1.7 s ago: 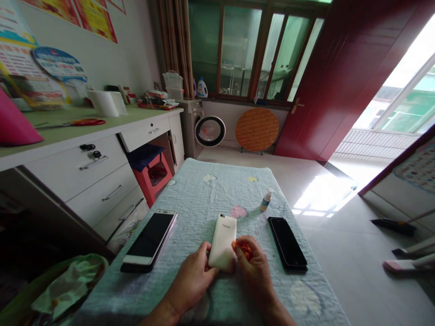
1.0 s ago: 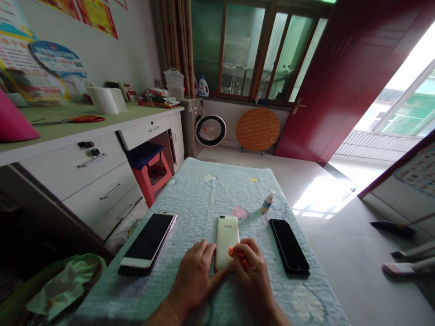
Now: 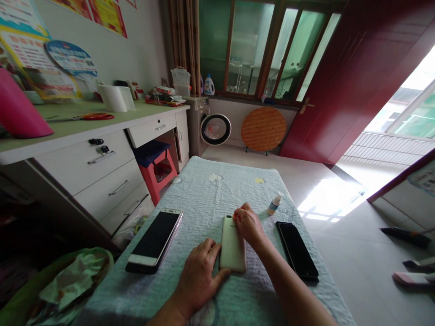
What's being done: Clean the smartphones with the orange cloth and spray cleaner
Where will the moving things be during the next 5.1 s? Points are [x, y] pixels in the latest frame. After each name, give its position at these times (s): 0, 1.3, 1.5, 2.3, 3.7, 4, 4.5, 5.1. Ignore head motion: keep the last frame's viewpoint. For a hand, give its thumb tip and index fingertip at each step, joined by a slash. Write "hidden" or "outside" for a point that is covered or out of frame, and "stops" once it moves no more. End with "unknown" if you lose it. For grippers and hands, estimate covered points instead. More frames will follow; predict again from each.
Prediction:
orange cloth: [236, 218] [233, 218] [228, 218] [230, 219] [227, 216] [236, 216] [243, 219] [245, 239]
left hand: [228, 268]/[224, 252] [229, 269]/[228, 244] stops
right hand: [237, 215]/[234, 220] [235, 215]/[232, 221] [229, 215]/[227, 221] [231, 216]/[229, 222] [228, 215]/[227, 219] [236, 215]/[235, 221] [244, 215]/[244, 222] [246, 238]/[245, 247]

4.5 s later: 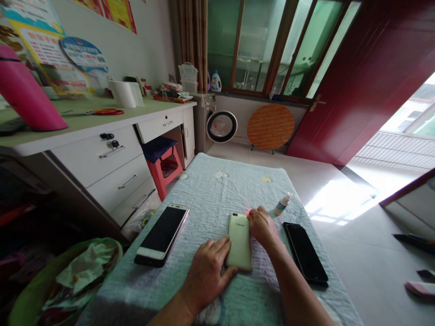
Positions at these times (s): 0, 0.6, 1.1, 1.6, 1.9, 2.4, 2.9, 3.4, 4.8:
orange cloth: [249, 217] [251, 238] [248, 272] [245, 237] [240, 214] [228, 237] [228, 219] [248, 218] [233, 217]
left hand: [236, 267]/[234, 243] [238, 269]/[233, 243] [233, 265]/[234, 243] [237, 269]/[233, 243] [238, 269]/[234, 242] [237, 267]/[233, 245] [235, 268]/[233, 250] stops
right hand: [251, 214]/[250, 220] [252, 237]/[251, 246] [251, 272]/[249, 286] [248, 235]/[247, 240] [241, 212]/[239, 217] [231, 232]/[227, 239] [230, 219]/[228, 224] [250, 215]/[248, 220] [234, 216]/[232, 222]

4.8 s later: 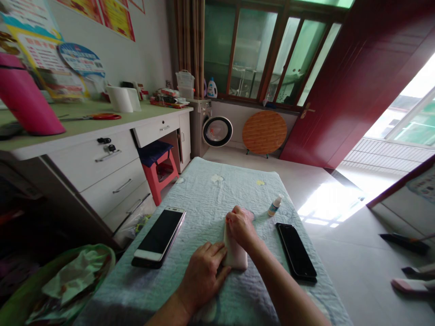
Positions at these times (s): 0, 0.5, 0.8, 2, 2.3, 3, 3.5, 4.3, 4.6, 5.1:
orange cloth: [228, 219] [231, 215] [244, 218] [225, 250] [229, 253] [237, 260] [243, 265] [235, 244] [234, 239] [230, 216]
left hand: [231, 265]/[232, 250] [231, 266]/[230, 253] [228, 267]/[229, 253] [225, 262]/[223, 232] [223, 269]/[231, 246] [222, 258]/[233, 247] [223, 264]/[233, 250] [231, 266]/[232, 249] [230, 265]/[232, 256] [231, 266]/[232, 256]
right hand: [230, 218]/[227, 224] [233, 215]/[230, 218] [246, 215]/[244, 221] [224, 264]/[220, 270] [229, 267]/[222, 273] [225, 264]/[218, 264] [247, 268]/[243, 275] [237, 240]/[235, 248] [235, 237]/[234, 244] [232, 215]/[230, 220]

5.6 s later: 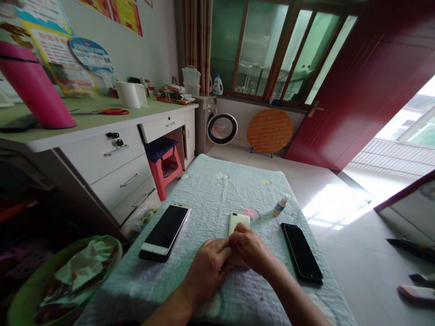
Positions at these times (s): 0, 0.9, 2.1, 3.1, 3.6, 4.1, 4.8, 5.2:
orange cloth: [236, 214] [237, 213] [253, 255] hidden hidden hidden [244, 266] [241, 230]
left hand: [235, 264]/[239, 253] [233, 264]/[239, 257] [231, 263]/[239, 256] [224, 257]/[237, 236] [220, 262]/[237, 256] [231, 260]/[239, 258] [235, 265]/[237, 257] [234, 264]/[237, 258]
right hand: [234, 241]/[229, 247] [240, 212]/[235, 216] [255, 254]/[253, 265] [229, 260]/[221, 259] [247, 271]/[242, 280] [234, 266]/[225, 267] [250, 265]/[246, 272] [244, 228]/[241, 234]

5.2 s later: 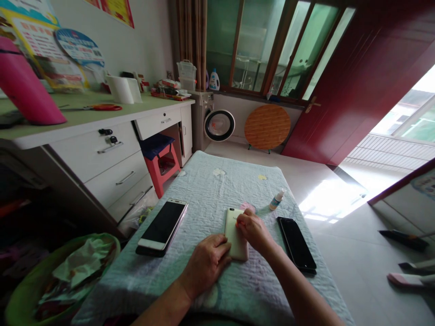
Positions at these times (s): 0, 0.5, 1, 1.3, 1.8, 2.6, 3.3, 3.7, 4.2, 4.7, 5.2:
orange cloth: [238, 225] [232, 227] [231, 236] [233, 211] [226, 213] [225, 215] [243, 210] [248, 217] [249, 246] [247, 260] [239, 218]
left hand: [230, 257]/[234, 251] [229, 255]/[235, 247] [231, 261]/[233, 265] [230, 260]/[231, 267] [228, 259]/[231, 264] [227, 258]/[229, 266] [226, 260]/[232, 263] [229, 257]/[235, 260] stops
right hand: [240, 223]/[238, 228] [233, 226]/[230, 231] [233, 234]/[231, 240] [233, 211]/[230, 214] [226, 221]/[223, 228] [227, 215]/[224, 220] [244, 209]/[241, 213] [250, 216]/[247, 219] [250, 244]/[247, 251] [249, 260]/[244, 261] [241, 217]/[239, 220]

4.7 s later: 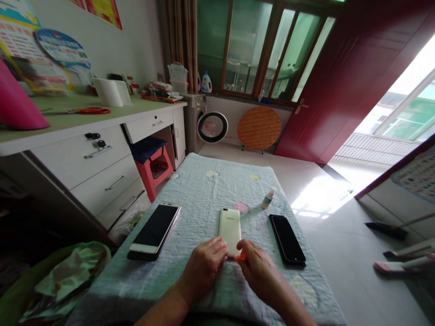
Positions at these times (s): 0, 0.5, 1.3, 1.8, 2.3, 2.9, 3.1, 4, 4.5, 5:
orange cloth: [241, 257] [233, 217] [229, 249] [235, 251] hidden hidden hidden [235, 217] [222, 218] [223, 212]
left hand: [225, 255]/[230, 257] [226, 254]/[231, 257] [224, 253]/[225, 259] [222, 254]/[226, 258] [215, 249]/[227, 232] [214, 259]/[228, 237] [215, 260]/[228, 237] [226, 272]/[235, 270] [227, 270]/[236, 266] [230, 262]/[239, 262]
right hand: [242, 257]/[237, 258] [234, 216]/[233, 220] [231, 246]/[228, 254] [239, 248]/[236, 256] [219, 256]/[211, 252] [242, 259]/[237, 262] [231, 258]/[225, 259] [235, 216]/[233, 218] [223, 217]/[219, 222] [218, 237]/[216, 244]

